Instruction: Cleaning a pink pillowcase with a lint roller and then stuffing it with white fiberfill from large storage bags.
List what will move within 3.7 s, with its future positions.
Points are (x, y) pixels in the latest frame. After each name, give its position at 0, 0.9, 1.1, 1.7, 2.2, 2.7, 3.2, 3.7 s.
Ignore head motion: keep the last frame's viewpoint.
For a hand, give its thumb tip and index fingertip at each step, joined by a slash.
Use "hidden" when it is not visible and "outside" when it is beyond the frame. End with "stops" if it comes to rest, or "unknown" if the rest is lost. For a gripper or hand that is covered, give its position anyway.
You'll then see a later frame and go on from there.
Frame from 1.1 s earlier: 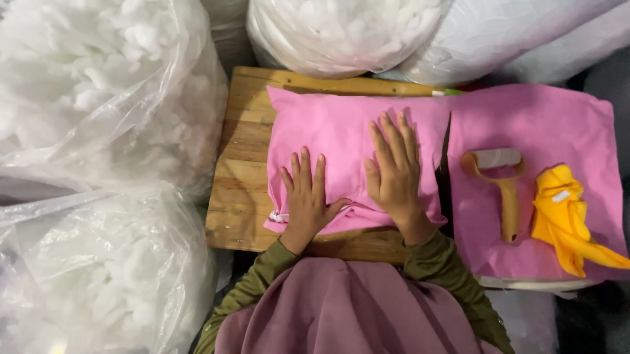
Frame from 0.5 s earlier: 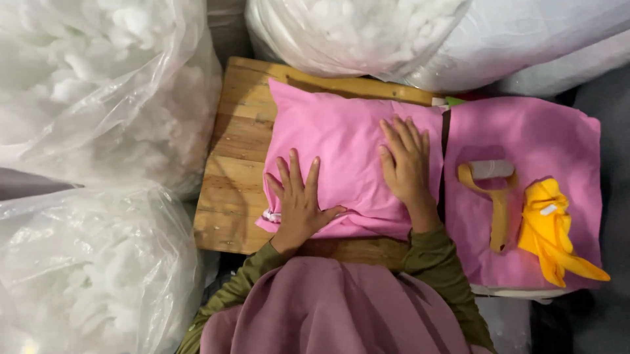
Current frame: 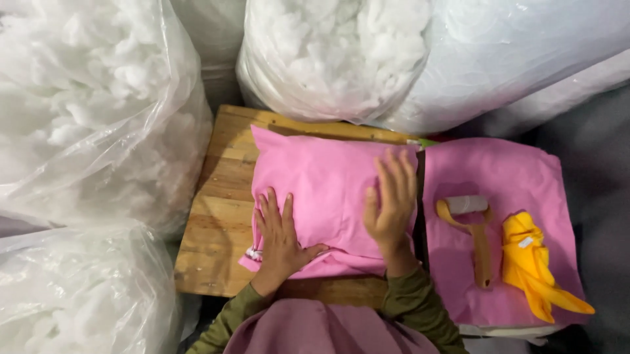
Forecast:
stuffed pink pillow: (333, 204) (333, 204) (333, 204) (337, 214) (335, 208) (438, 184) (354, 213) (351, 217)
left hand: (328, 253)/(287, 193) (325, 245)/(276, 184) (263, 177)/(239, 144) (319, 167)/(286, 140) (284, 186)/(240, 148) (372, 238)/(345, 183) (325, 311)/(337, 300) (334, 204)/(308, 164)
right hand: (364, 183)/(371, 155) (376, 184)/(377, 161) (433, 165)/(428, 147) (379, 172)/(387, 150) (420, 191)/(425, 177) (404, 256)/(467, 227) (344, 253)/(339, 238) (401, 193)/(415, 170)

